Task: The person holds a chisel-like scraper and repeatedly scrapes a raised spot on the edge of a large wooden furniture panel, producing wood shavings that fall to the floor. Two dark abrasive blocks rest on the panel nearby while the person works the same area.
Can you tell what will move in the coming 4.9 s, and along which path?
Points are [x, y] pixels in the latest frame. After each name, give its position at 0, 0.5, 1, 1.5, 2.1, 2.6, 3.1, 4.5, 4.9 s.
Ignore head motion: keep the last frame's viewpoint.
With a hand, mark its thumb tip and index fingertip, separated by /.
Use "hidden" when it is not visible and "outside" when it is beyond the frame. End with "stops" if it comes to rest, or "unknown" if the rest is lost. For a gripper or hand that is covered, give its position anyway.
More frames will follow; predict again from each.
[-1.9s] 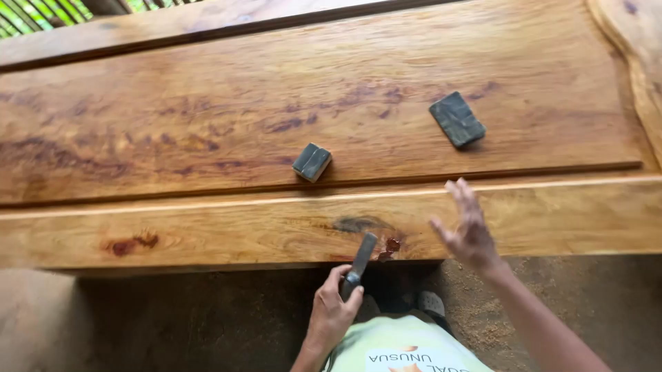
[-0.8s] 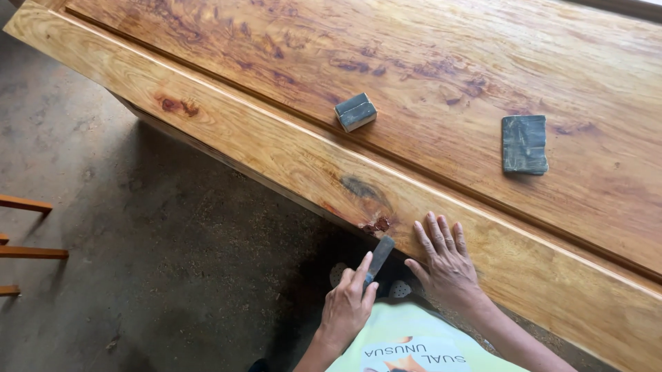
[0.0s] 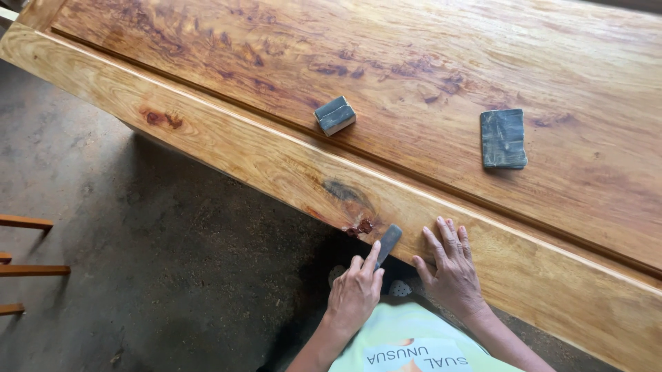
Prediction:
dark metal chisel-like scraper: [376, 265] [375, 268] [373, 285] [376, 282] [378, 282] [379, 281] [380, 282] [361, 274] [360, 273]
left hand: [377, 271]/[373, 243] [376, 272]/[375, 247] [373, 266]/[382, 260] [379, 267]/[382, 254] [382, 265]/[386, 255] [382, 266]/[386, 255] [383, 266]/[388, 255] [364, 281]/[355, 257] [364, 281]/[357, 255]
right hand: [416, 259]/[427, 227] [415, 259]/[422, 229] [403, 271]/[403, 237] [400, 272]/[401, 235] [401, 271]/[402, 234] [402, 269]/[402, 235] [405, 268]/[403, 234] [381, 272]/[375, 238] [381, 273]/[374, 238]

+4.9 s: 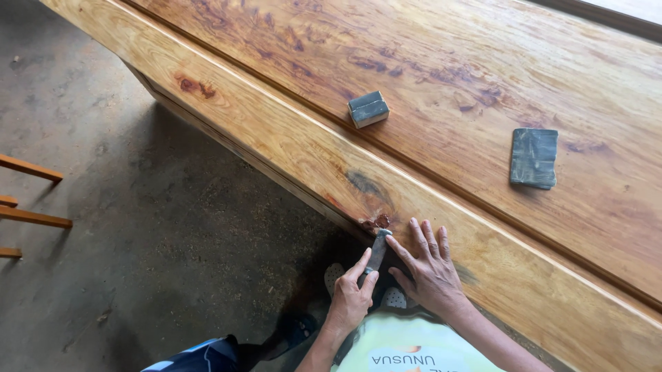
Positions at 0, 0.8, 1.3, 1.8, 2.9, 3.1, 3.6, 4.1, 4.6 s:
left hand: [374, 277]/[369, 251] [372, 277]/[368, 252] [373, 271]/[368, 247] [373, 273]/[368, 248] [372, 273]/[371, 247] [369, 271]/[370, 244] [369, 272]/[373, 247] [372, 261]/[373, 234] [367, 269]/[366, 245]

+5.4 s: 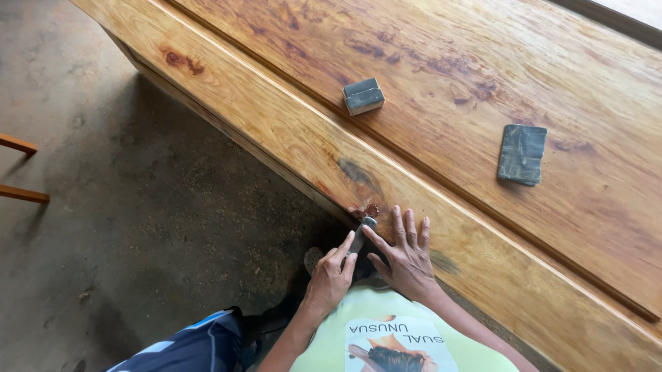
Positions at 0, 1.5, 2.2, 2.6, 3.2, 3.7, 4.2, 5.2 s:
left hand: [352, 257]/[350, 233] [361, 255]/[355, 230] [360, 254]/[354, 229] [362, 245]/[359, 224] [362, 246]/[358, 225] [359, 242]/[353, 220] [354, 245]/[349, 224] [362, 245]/[357, 223]

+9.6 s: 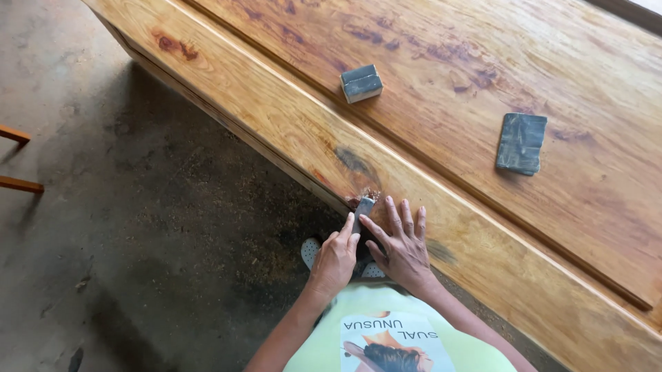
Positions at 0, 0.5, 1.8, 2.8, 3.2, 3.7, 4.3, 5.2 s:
dark metal chisel-like scraper: [356, 230] [356, 229] [352, 232] [301, 260] [259, 256] [254, 272] [335, 291] [382, 292]
left hand: [356, 236]/[351, 214] [356, 233]/[351, 213] [353, 236]/[348, 215] [305, 263]/[297, 237] [265, 260]/[258, 230] [263, 282]/[252, 245] [344, 296]/[326, 265] [388, 319]/[363, 288]
right hand: [369, 242]/[361, 217] [367, 245]/[361, 217] [367, 245]/[360, 218] [360, 232]/[389, 193] [305, 235]/[299, 205] [337, 221]/[363, 185] [377, 269]/[368, 233] [373, 243]/[387, 199]

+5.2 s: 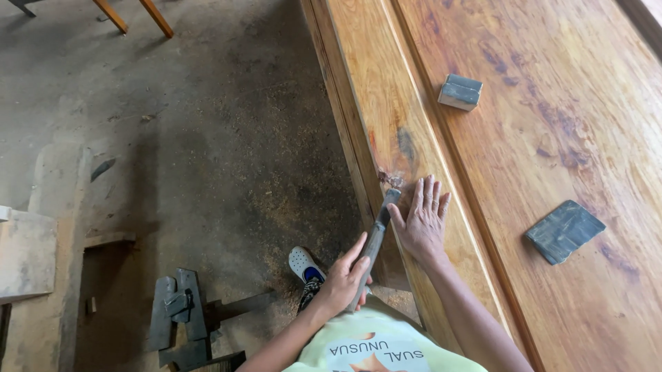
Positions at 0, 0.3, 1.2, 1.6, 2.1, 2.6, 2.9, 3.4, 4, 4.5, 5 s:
right hand: [391, 206]/[425, 181] [387, 205]/[419, 177] [387, 205]/[418, 178] [385, 206]/[420, 177] [386, 206]/[419, 178] [386, 206]/[419, 180] [385, 206]/[419, 180] [385, 205]/[418, 179] [379, 201]/[417, 169] stops

